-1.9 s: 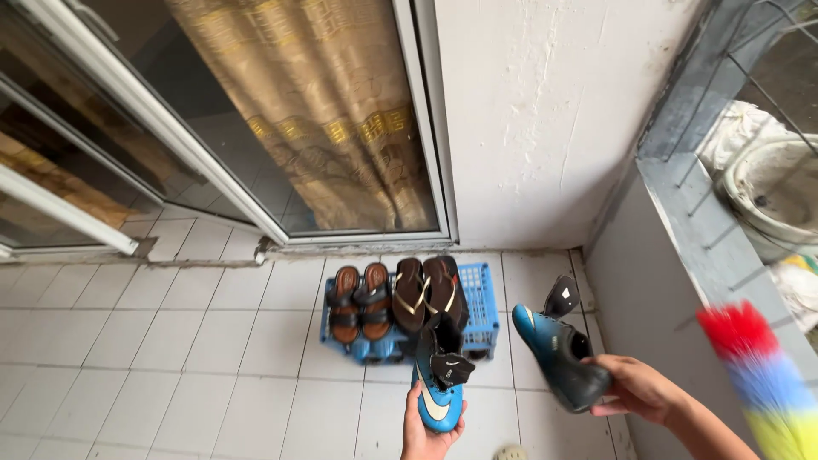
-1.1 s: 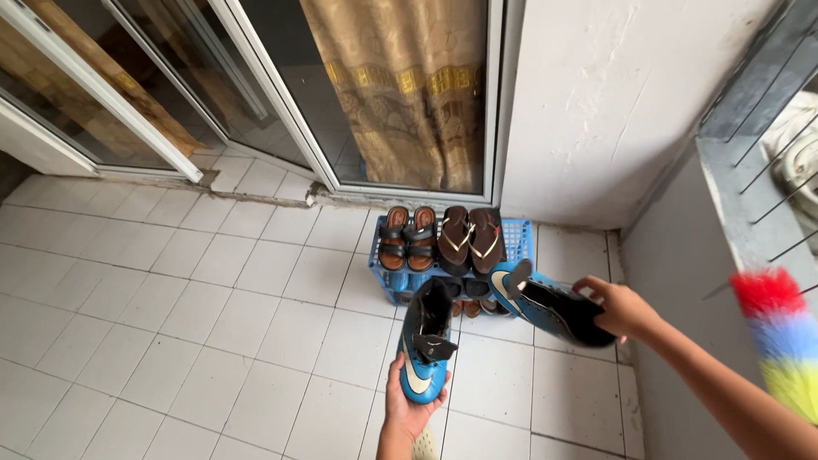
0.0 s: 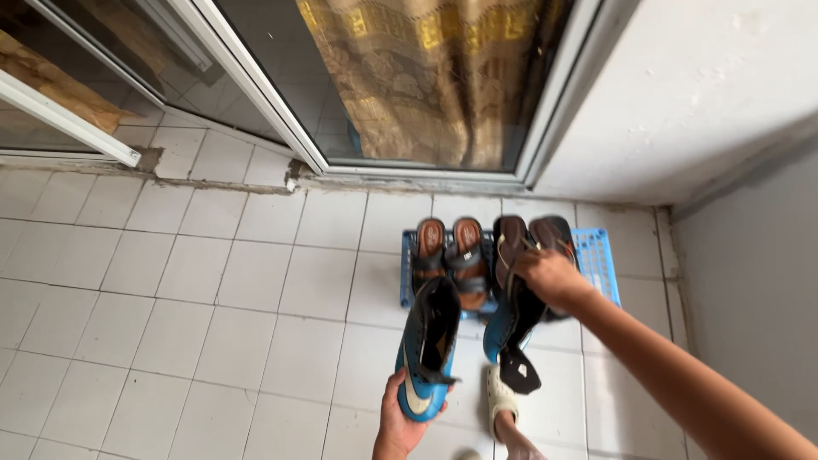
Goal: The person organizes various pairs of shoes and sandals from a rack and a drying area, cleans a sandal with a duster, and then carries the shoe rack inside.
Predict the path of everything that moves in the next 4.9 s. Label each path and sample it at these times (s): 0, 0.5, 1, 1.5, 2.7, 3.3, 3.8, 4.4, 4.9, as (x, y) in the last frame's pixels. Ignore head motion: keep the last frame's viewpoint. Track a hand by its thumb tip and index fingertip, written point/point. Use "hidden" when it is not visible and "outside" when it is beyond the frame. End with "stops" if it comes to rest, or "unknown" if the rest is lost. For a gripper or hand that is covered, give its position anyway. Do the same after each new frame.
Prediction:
blue and black soccer shoe: (428, 351) (421, 305) (423, 278) (435, 270) (438, 274) (476, 388) (551, 405) (566, 362) (572, 367)
blue and black soccer shoe: (514, 322) (467, 268) (467, 249) (467, 249) (469, 252) (521, 373) (588, 393) (595, 355) (604, 360)
left hand: (399, 367)/(429, 360) (397, 312)/(418, 306) (390, 266)/(389, 267) (422, 232)/(418, 239) (447, 294)/(434, 283) (454, 364)/(476, 367) (536, 376)/(545, 380) (510, 299)/(511, 297) (506, 305)/(509, 302)
right hand: (529, 275)/(516, 267) (462, 237)/(451, 232) (492, 258)/(482, 246) (485, 253)/(482, 243) (455, 268)/(471, 261) (510, 392)/(521, 395) (576, 414)/(589, 414) (582, 371)/(593, 375) (588, 378)/(599, 382)

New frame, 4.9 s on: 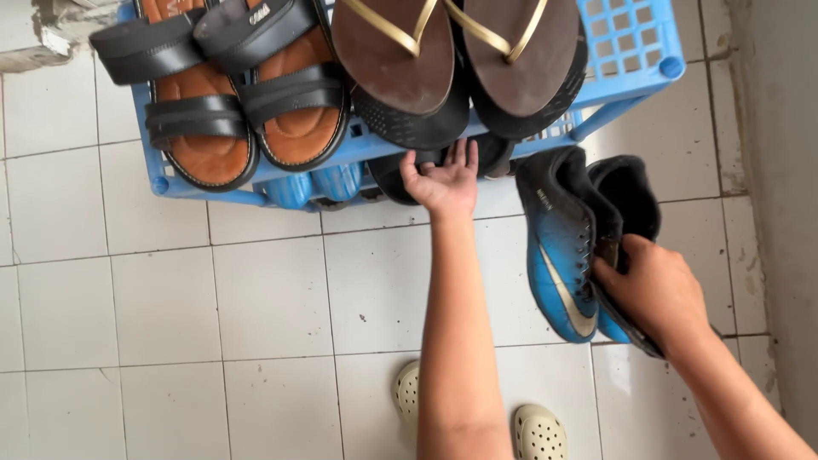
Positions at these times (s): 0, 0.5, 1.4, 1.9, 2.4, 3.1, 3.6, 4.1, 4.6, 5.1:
blue and black soccer shoe: (560, 243) (523, 209) (385, 159) (393, 159) (393, 159) (393, 159) (393, 159) (393, 159) hidden hidden
blue and black soccer shoe: (626, 217) (583, 174) (418, 157) (436, 150) hidden hidden hidden hidden hidden hidden
pair of black slides: (435, 169) (417, 257) (390, 316) (468, 332) (529, 220) (501, 157) stops
left hand: (411, 149)/(429, 146) (380, 312)/(408, 289) (357, 368)/(381, 350) (439, 387)/(460, 368) (518, 276)/(533, 266) (506, 144)/(500, 139) (494, 144)/(497, 148) (510, 160)/(494, 167) (426, 207)/(437, 194) (400, 209)/(413, 192)
right hand: (596, 262)/(620, 265) (559, 224)/(581, 222) (390, 116)/(383, 107) (540, 366)/(554, 316) (615, 247)/(624, 197) (550, 134)/(597, 91) (559, 146)/(593, 97) (575, 178)/(597, 134) (494, 190)/(490, 192) (481, 183)/(481, 186)

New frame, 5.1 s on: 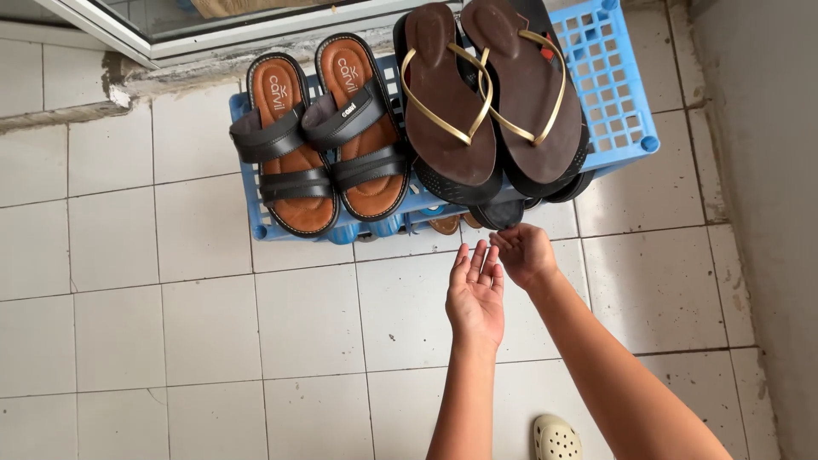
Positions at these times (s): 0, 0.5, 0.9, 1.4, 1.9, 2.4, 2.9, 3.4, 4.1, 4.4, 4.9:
blue plastic shoe rack: (445, 125) (445, 125) (445, 125) (445, 125) (439, 130) (436, 133) (417, 130) (424, 114) (409, 117) (390, 108) (385, 101)
left hand: (460, 257)/(465, 242) (370, 225)/(373, 204) (330, 171)/(335, 166) (385, 240)/(428, 229) (381, 233)/(411, 194) (378, 237)/(410, 192) (367, 231)/(395, 195) (345, 208)/(382, 170) (319, 198)/(359, 160) (298, 191)/(348, 156) (297, 189)/(348, 162)
right hand: (510, 229)/(510, 231) (614, 158)/(601, 141) (574, 43)/(568, 38) (363, 24)/(363, 26) (376, 57)/(385, 60) (372, 61)/(382, 64) (358, 50)/(367, 55) (356, 48)/(367, 49) (347, 35)/(357, 29) (331, 28)/(342, 21) (321, 20)/(334, 7)

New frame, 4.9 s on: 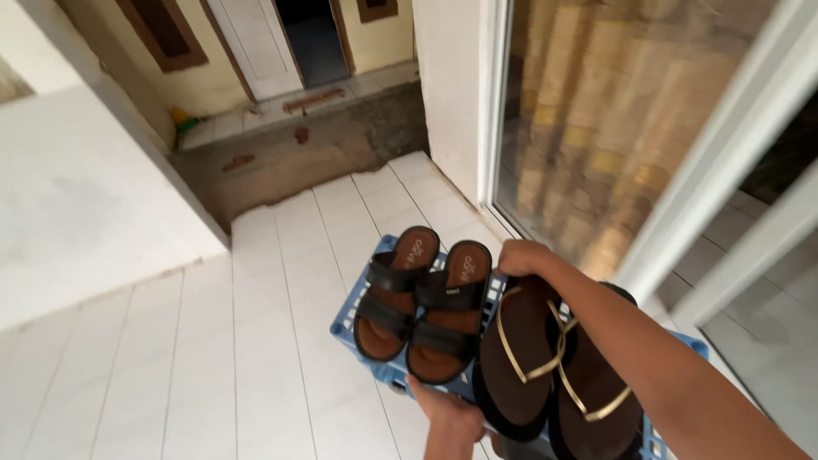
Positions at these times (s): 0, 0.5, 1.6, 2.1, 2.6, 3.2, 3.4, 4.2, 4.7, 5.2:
blue plastic shoe rack: (509, 355) (506, 356) (494, 350) (500, 337) (493, 319) (504, 366) (512, 393) (533, 446) outside outside
left hand: (409, 378)/(453, 377) (407, 377)/(452, 362) (395, 376)/(433, 353) (393, 346)/(428, 326) (407, 330)/(432, 311) (387, 357)/(407, 347) (387, 390)/(414, 404) (405, 437)/(441, 421) outside outside
right hand: (495, 278)/(508, 274) (494, 280)/(511, 280) (479, 265)/(492, 262) (493, 254)/(505, 252) (504, 261)/(510, 258) (500, 282)/(511, 281) (502, 312)/(516, 305) (536, 357)/(557, 363) (630, 395)/(645, 409) outside

